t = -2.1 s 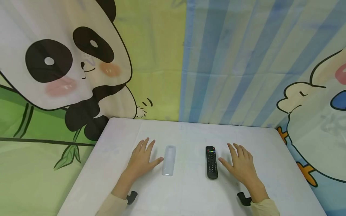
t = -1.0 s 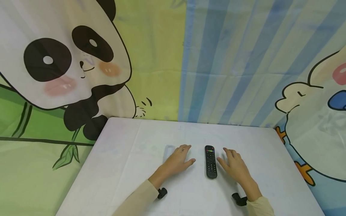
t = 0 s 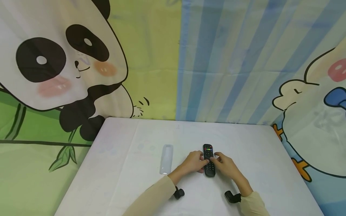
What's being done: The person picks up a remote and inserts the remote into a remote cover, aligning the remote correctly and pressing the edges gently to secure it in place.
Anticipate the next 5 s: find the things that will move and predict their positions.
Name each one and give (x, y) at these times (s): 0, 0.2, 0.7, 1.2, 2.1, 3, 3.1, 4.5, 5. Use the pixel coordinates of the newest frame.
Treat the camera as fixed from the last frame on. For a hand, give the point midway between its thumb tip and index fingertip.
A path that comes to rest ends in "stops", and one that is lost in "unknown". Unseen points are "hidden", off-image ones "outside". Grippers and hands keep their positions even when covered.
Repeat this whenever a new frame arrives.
black remote control: (209, 160) (209, 160) (207, 160) (193, 157) (179, 153) (184, 144) (184, 144) (183, 149) (183, 147)
left hand: (205, 159) (205, 160) (204, 159) (189, 157) (176, 153) (175, 152) (176, 152) (179, 151) (171, 151)
right hand: (212, 157) (211, 157) (209, 157) (195, 155) (181, 151) (185, 146) (185, 146) (186, 142) (186, 141)

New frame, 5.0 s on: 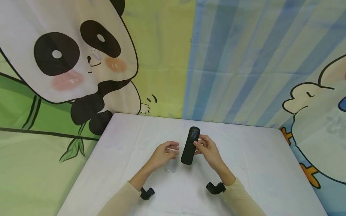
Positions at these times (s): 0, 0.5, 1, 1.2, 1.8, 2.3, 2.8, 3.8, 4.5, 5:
black remote control: (190, 146) (183, 138) (180, 139) (179, 139) (177, 140) (182, 139) (187, 138) (180, 129) (181, 135) (181, 133)
translucent silicone remote cover: (171, 162) (171, 162) (170, 154) (170, 154) (169, 153) (173, 153) (181, 152) (187, 149) (186, 151) (180, 154)
left hand: (178, 149) (166, 151) (168, 151) (168, 151) (168, 150) (173, 147) (180, 149) (179, 142) (182, 147) (180, 146)
right hand: (193, 140) (186, 133) (182, 134) (181, 135) (178, 136) (184, 134) (189, 132) (189, 146) (186, 150) (187, 151)

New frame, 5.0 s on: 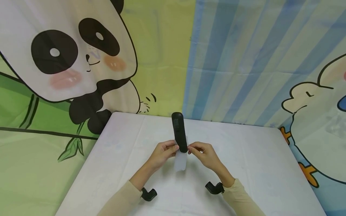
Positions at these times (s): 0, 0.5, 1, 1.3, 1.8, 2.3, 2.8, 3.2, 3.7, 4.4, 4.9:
black remote control: (180, 133) (181, 133) (184, 136) (186, 139) (187, 141) (187, 142) (186, 143) (187, 144) (186, 145) (185, 146) (185, 143)
translucent silicone remote cover: (181, 155) (181, 157) (181, 160) (182, 162) (183, 165) (183, 164) (184, 160) (184, 158) (185, 156) (183, 155) (183, 148)
left hand: (179, 146) (178, 147) (179, 149) (180, 152) (181, 154) (181, 155) (181, 150) (181, 148) stops
right hand: (187, 150) (187, 150) (188, 149) (191, 134) (192, 126) (189, 127) (189, 128) (189, 128) (189, 129) (188, 134) (193, 137)

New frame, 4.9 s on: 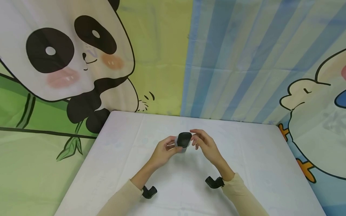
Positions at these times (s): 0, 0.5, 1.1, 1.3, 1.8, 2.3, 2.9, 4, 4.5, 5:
black remote control: (183, 142) (186, 151) (185, 148) (185, 146) (182, 145) (181, 143) (186, 145) (186, 145) (183, 142) (182, 144)
translucent silicone remote cover: (181, 146) (185, 145) (186, 140) (186, 139) (183, 138) (181, 136) (187, 141) (185, 142) (184, 138) (183, 140)
left hand: (181, 145) (182, 151) (177, 142) (180, 146) (179, 149) (176, 146) (182, 148) (182, 156) (180, 150) (181, 150)
right hand: (191, 135) (187, 146) (188, 146) (188, 144) (187, 144) (185, 147) (185, 145) (184, 141) (183, 144) (183, 144)

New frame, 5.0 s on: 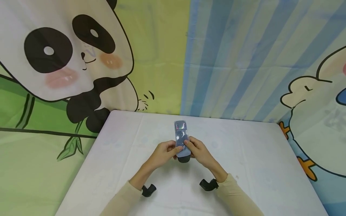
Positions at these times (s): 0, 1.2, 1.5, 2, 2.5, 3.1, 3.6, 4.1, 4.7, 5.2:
black remote control: (182, 143) (185, 150) (182, 145) (181, 147) (183, 149) (183, 156) (181, 156) (182, 156) (184, 151) (182, 144)
translucent silicone remote cover: (182, 139) (183, 148) (181, 147) (181, 149) (182, 147) (181, 153) (179, 154) (179, 155) (182, 153) (180, 148)
left hand: (180, 149) (181, 151) (180, 150) (180, 150) (181, 155) (180, 160) (178, 161) (179, 160) (184, 155) (183, 146)
right hand: (182, 144) (186, 148) (189, 145) (188, 143) (189, 146) (186, 155) (187, 157) (185, 162) (199, 150) (190, 146)

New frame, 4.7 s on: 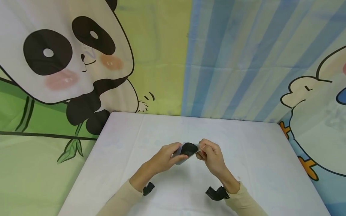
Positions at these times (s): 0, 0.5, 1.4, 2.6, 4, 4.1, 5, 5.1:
black remote control: (185, 152) (183, 146) (186, 145) (189, 155) (181, 146) (180, 147) stops
translucent silicone remote cover: (184, 154) (182, 149) (185, 149) (189, 157) (181, 146) stops
left hand: (186, 157) (185, 147) (182, 143) (180, 142) (183, 150) (182, 153) (179, 158) (181, 157)
right hand: (201, 151) (192, 148) (190, 139) (190, 145) (189, 141) (191, 146) (198, 155) (198, 153)

